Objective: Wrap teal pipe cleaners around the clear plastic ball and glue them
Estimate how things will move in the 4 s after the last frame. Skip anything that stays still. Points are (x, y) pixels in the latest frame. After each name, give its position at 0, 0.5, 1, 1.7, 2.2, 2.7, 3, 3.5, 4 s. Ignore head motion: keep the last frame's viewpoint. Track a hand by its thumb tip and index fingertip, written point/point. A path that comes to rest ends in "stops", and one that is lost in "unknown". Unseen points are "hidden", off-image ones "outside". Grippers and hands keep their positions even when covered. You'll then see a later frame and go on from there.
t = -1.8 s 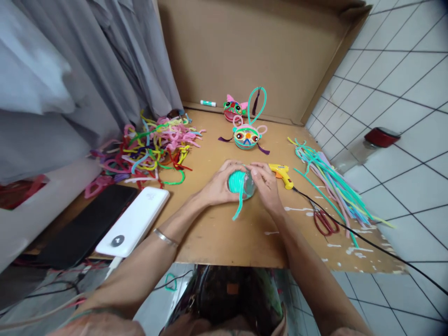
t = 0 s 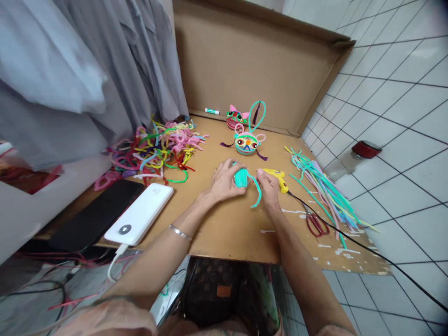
left hand: (243, 190)/(245, 169) (245, 190)/(246, 170) (246, 189)/(246, 168) (246, 191)/(248, 171) (244, 182)/(238, 165) (243, 189)/(241, 170) (242, 192)/(246, 172) (245, 194)/(249, 170) (245, 199)/(251, 177)
right hand: (259, 170)/(254, 184) (254, 176)/(253, 181) (271, 170)/(262, 168) (247, 176)/(247, 171) (278, 163)/(282, 162) (270, 170)/(272, 169) (247, 177)/(244, 170) (247, 175)/(245, 177) (255, 166)/(257, 173)

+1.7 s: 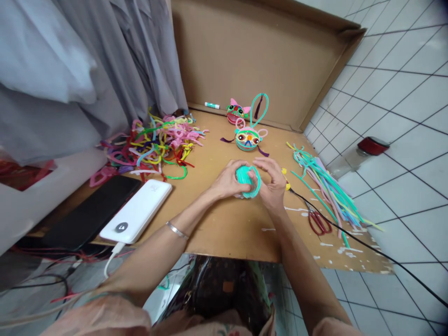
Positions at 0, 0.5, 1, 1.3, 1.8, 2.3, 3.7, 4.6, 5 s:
yellow hot glue gun: (285, 175) (285, 175) (275, 170) (283, 176) (283, 176) hidden (279, 153) (270, 154) (271, 155)
left hand: (248, 188)/(249, 167) (246, 178)/(239, 161) (244, 186)/(242, 166) (244, 188)/(247, 168) (247, 191)/(251, 166) (246, 196)/(253, 173) (242, 181)/(239, 162) (242, 184)/(243, 163) (243, 184)/(244, 164)
right hand: (249, 172)/(249, 167) (281, 159)/(285, 158) (273, 166)/(274, 165) (248, 173)/(246, 166) (249, 171)/(247, 173) (258, 162)/(259, 170) (277, 164)/(285, 158) (270, 166)/(277, 154) (271, 166)/(277, 154)

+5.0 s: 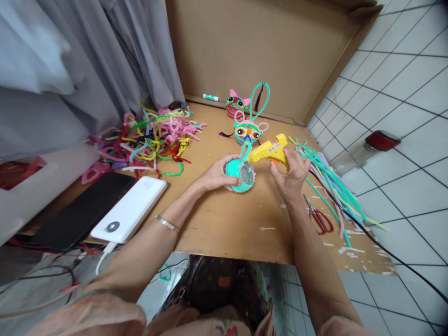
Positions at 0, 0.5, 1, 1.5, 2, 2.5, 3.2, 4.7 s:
yellow hot glue gun: (271, 150) (272, 150) (272, 150) (286, 147) (280, 166) (282, 170) stops
left hand: (241, 182)/(242, 160) (241, 182)/(243, 161) (242, 183)/(243, 161) (241, 183)/(242, 161) (242, 182)/(242, 159) (243, 186)/(247, 163) (241, 185)/(248, 163) (237, 171)/(246, 165)
right hand: (271, 163)/(278, 150) (273, 162)/(278, 150) (273, 161)/(279, 150) (281, 160)/(289, 152) (279, 171)/(284, 172) (257, 158)/(254, 146) (252, 165)/(254, 166) (247, 178)/(243, 180)

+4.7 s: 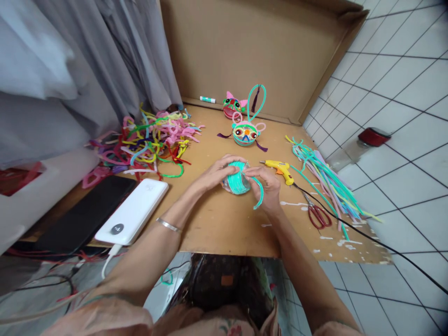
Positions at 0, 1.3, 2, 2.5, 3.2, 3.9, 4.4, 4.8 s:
right hand: (248, 176)/(244, 178) (241, 181)/(237, 181) (242, 180)/(240, 182) (242, 180)/(237, 180) stops

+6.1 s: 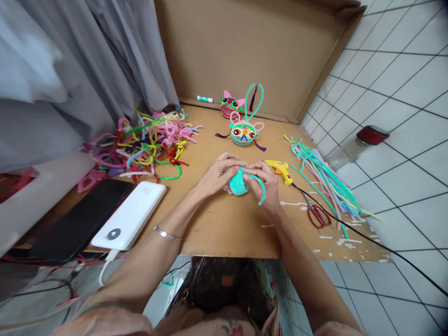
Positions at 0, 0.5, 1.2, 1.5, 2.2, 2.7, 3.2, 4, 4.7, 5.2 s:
clear plastic ball wrapped in teal pipe cleaners: (238, 181) (242, 179) (241, 177) (241, 178) (239, 176) (238, 175) (233, 168) (237, 171) stops
yellow hot glue gun: (279, 168) (279, 168) (279, 168) (279, 168) (279, 168) (279, 168) (276, 164) (271, 150) stops
left hand: (239, 168)/(246, 168) (248, 201)/(249, 167) (243, 190)/(248, 166) (244, 191)/(248, 167) (243, 189)/(246, 165) (242, 189)/(245, 163) (240, 175)/(233, 154) (243, 182)/(238, 157) (243, 187)/(243, 160) (244, 187)/(242, 161)
right hand: (244, 176)/(240, 173) (247, 173)/(246, 171) (258, 168)/(254, 174) (266, 164)/(254, 173) (261, 144)/(263, 158) (273, 135)/(251, 151) (277, 162)/(287, 166) (269, 160)/(278, 153) stops

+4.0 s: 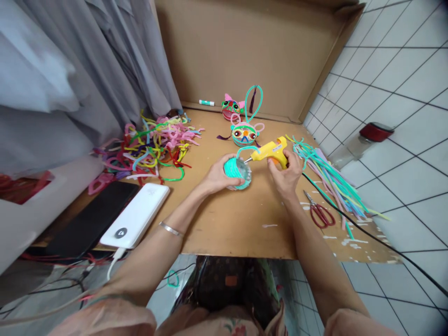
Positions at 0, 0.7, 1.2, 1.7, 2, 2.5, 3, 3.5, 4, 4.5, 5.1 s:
yellow hot glue gun: (271, 150) (269, 152) (268, 152) (269, 153) (269, 153) (269, 152) (270, 153) (271, 153) (271, 152) (277, 166) (279, 173)
right hand: (269, 160)/(277, 153) (267, 160)/(276, 153) (267, 161)/(275, 155) (268, 161)/(276, 155) (268, 161)/(276, 155) (268, 161)/(275, 155) (269, 161)/(276, 155) (270, 162)/(278, 155) (270, 160)/(277, 155) (277, 170)/(284, 170) (238, 278)/(234, 282)

